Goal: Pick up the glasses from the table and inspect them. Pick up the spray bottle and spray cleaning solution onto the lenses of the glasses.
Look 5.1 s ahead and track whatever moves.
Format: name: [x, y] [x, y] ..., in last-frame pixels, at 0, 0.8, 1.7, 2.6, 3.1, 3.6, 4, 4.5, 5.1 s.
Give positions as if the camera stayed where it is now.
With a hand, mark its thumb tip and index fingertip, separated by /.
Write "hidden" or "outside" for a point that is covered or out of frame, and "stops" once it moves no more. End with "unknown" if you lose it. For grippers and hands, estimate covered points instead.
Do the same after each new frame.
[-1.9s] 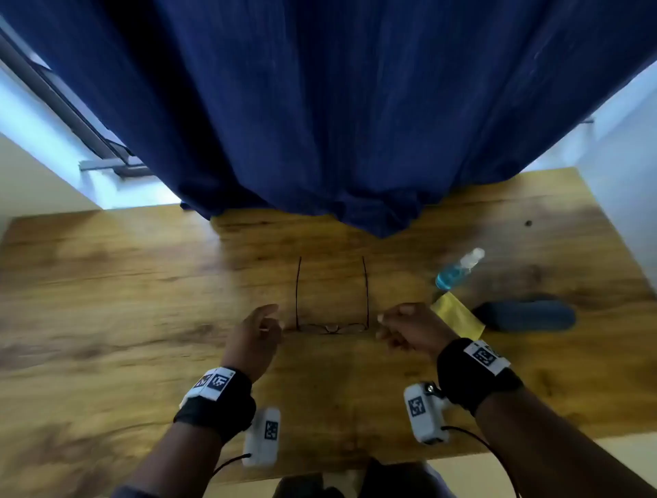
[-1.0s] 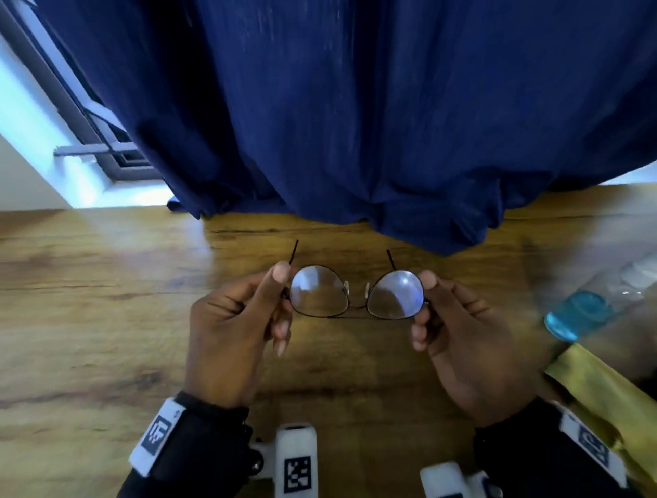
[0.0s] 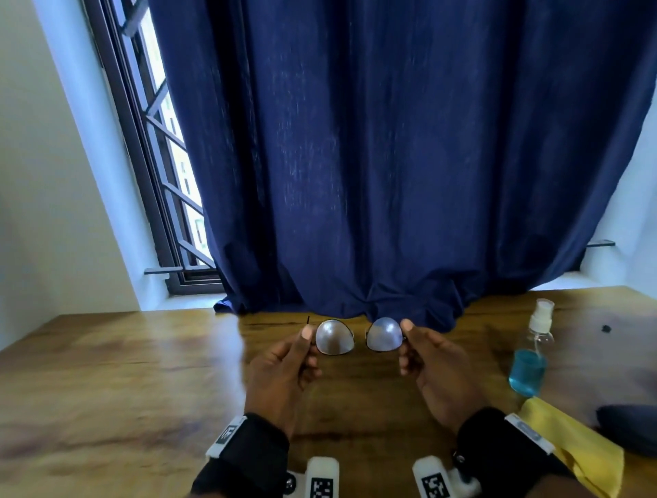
thin black-framed glasses: [359, 338] [357, 319] [354, 376] [354, 391] stops
spray bottle of blue liquid: [533, 352] [533, 352] [533, 352] [533, 352] [533, 352] [420, 372] [377, 418] [389, 405] [395, 400]
small clear bottle cap: [544, 307] [544, 307] [544, 307] [544, 307] [544, 307] [405, 308] [348, 353] [282, 369] [231, 382]
left hand: [308, 333]/[319, 338] [313, 336]/[315, 321] [308, 367]/[307, 372] [308, 339]/[322, 347] [318, 332]/[335, 336] [338, 332]/[348, 313] [345, 343]/[358, 337] [220, 331]/[217, 331] [247, 363]/[234, 358]
right hand: [408, 327]/[394, 334] [410, 327]/[409, 312] [395, 361]/[396, 365] [412, 334]/[412, 363] [495, 317]/[575, 307] [381, 347]/[390, 353] [331, 395]/[341, 403] [343, 386]/[353, 388] [351, 376]/[356, 380]

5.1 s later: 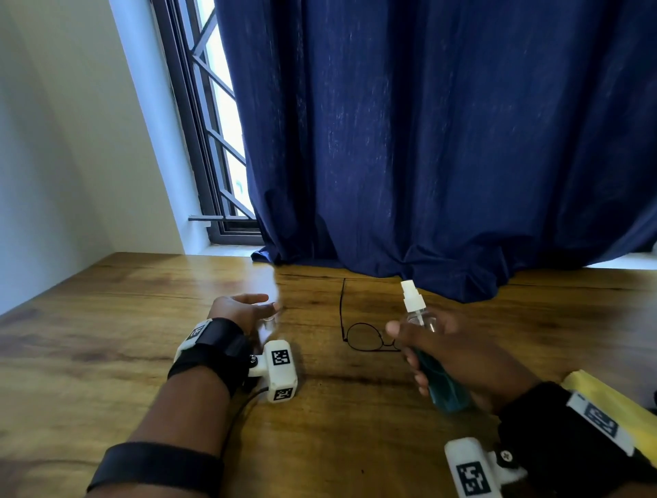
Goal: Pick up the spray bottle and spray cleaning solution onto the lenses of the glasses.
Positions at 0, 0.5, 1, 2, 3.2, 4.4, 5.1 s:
thin black-framed glasses: [385, 341] [385, 341] [393, 311] [367, 253] [321, 241] [381, 256] [386, 282]
spray bottle of blue liquid: [432, 349] [454, 320] [475, 304] [551, 251] [477, 284] [467, 303] [455, 298]
left hand: [283, 306]/[270, 302] [406, 343]/[388, 313] [401, 322]/[395, 324] [378, 257]/[381, 267] [334, 234]/[338, 244] [389, 265]/[401, 254] [376, 277]/[386, 291]
right hand: [387, 323]/[391, 330] [435, 290]/[435, 280] [466, 268]/[458, 232] [512, 242]/[562, 152] [442, 293]/[447, 223] [425, 289]/[441, 268] [411, 314]/[428, 271]

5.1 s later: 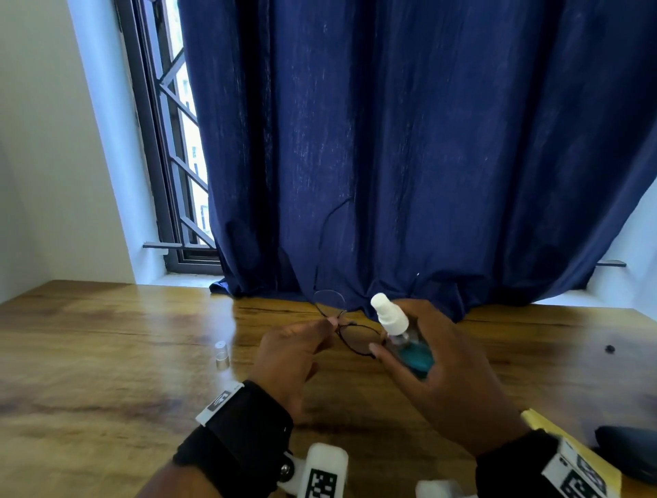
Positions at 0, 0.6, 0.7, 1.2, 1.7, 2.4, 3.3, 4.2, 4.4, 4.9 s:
thin black-framed glasses: [344, 321] [352, 313] [350, 312] [343, 313] [318, 295] [310, 344] [332, 390] stops
spray bottle of blue liquid: [407, 344] [445, 332] [442, 335] [437, 336] [430, 332] [485, 320] [415, 341] [394, 366] [387, 379] [397, 389]
small clear bottle cap: [222, 352] [222, 352] [222, 352] [222, 352] [222, 352] [222, 352] hidden [330, 309] [355, 322] [366, 322]
left hand: [334, 315]/[344, 330] [341, 313]/[346, 317] [338, 312]/[343, 315] [334, 310]/[336, 314] [310, 293]/[313, 296] [309, 331]/[294, 338] [267, 323]/[261, 341] [319, 303]/[325, 292] [349, 320]/[357, 306] [356, 326]/[367, 308]
right hand: [366, 358]/[382, 315] [423, 318]/[429, 258] [419, 320]/[424, 263] [412, 321]/[418, 266] [403, 342]/[401, 281] [455, 304]/[487, 252] [385, 337]/[395, 275] [361, 359]/[376, 278] [356, 379]/[368, 290] [359, 374]/[363, 301]

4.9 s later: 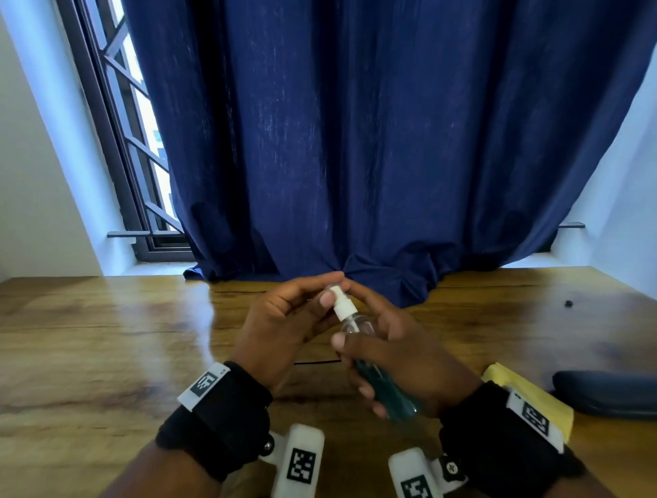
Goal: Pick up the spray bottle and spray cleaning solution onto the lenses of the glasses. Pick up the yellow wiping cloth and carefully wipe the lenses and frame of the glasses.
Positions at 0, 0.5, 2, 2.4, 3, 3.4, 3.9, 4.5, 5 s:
thin black-framed glasses: [313, 361] [313, 361] [313, 361] [313, 361] [313, 361] [313, 361] [313, 361] [269, 337] [339, 323]
spray bottle of blue liquid: [369, 354] [430, 300] [456, 296] stops
small clear bottle cap: [336, 293] [440, 243] [461, 264] stops
yellow wiping cloth: [536, 398] [536, 398] [536, 398] [495, 390] [345, 332] [345, 340] [376, 318] [386, 315] [407, 299]
left hand: [328, 298]/[338, 280] [323, 297]/[324, 268] [309, 279]/[318, 313] [303, 276]/[312, 309] [336, 297]/[327, 275] [326, 294]/[316, 269] [238, 278]/[243, 280] [267, 322]/[263, 339] [331, 322]/[334, 327]
right hand: [331, 343]/[332, 273] [416, 280]/[415, 265] [495, 346]/[496, 351] [498, 367]/[499, 375] [370, 292]/[355, 297] [342, 327]/[331, 317] [391, 291]/[374, 287] [386, 287]/[377, 284] [402, 275]/[396, 280]

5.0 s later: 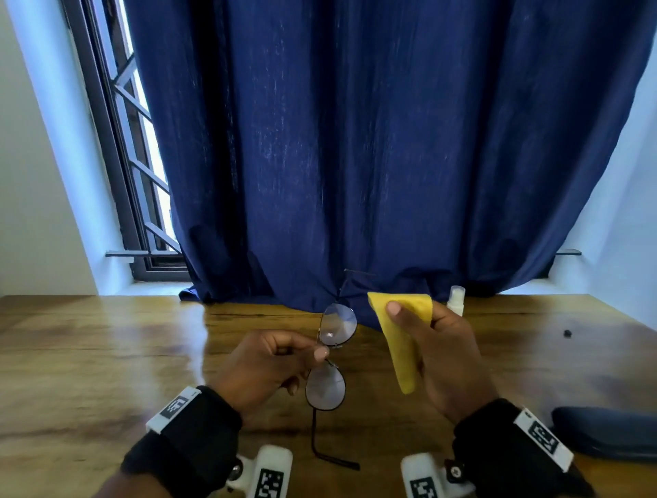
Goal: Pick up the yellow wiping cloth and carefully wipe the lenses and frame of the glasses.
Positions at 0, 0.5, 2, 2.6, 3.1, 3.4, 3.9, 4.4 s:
thin black-framed glasses: [331, 354] [334, 352] [338, 358] [341, 359] [343, 359] [345, 357] [339, 353] [334, 356]
yellow wiping cloth: [400, 331] [397, 334] [368, 347] [379, 340] [354, 337] [352, 333] [366, 317] [374, 346]
right hand: [396, 305]/[390, 309] [390, 309]/[389, 313] [365, 343]/[360, 351] [373, 336]/[379, 352] [361, 353]/[355, 358] [363, 361]/[354, 366] [369, 355]/[364, 346] [397, 310]/[387, 330]

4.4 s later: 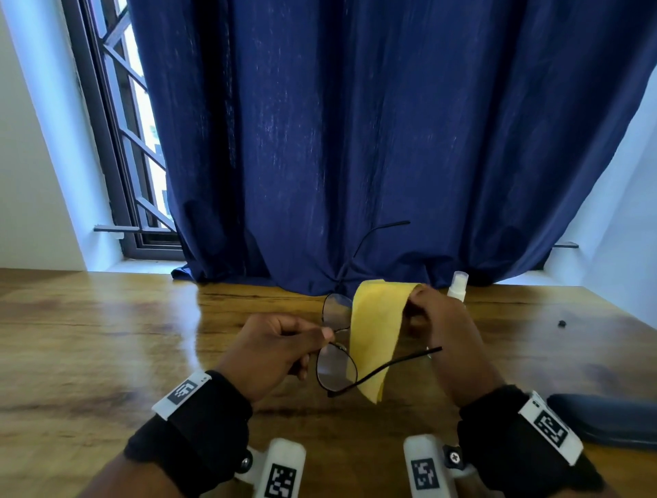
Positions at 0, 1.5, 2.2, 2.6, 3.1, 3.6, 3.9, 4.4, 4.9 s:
thin black-framed glasses: [337, 337] [338, 343] [335, 341] [337, 342] [334, 348] [335, 356] [335, 362] [330, 355] [334, 354]
yellow wiping cloth: [377, 329] [351, 322] [345, 319] [345, 320] [350, 325] [358, 335] [338, 328] [337, 328] [338, 322]
left hand: [329, 331]/[330, 344] [329, 332]/[333, 345] [324, 331]/[328, 343] [328, 334]/[331, 346] [322, 340]/[329, 352] [322, 346]/[333, 353] [327, 346]/[324, 355] [312, 341]/[311, 356] [319, 339]/[317, 356]
right hand: [400, 293]/[389, 313] [369, 353]/[365, 356] [360, 362]/[338, 342] [364, 368]/[348, 359] [360, 358]/[350, 355] [360, 354]/[347, 342] [352, 356]/[333, 302] [357, 351]/[342, 298] [351, 357]/[343, 290]

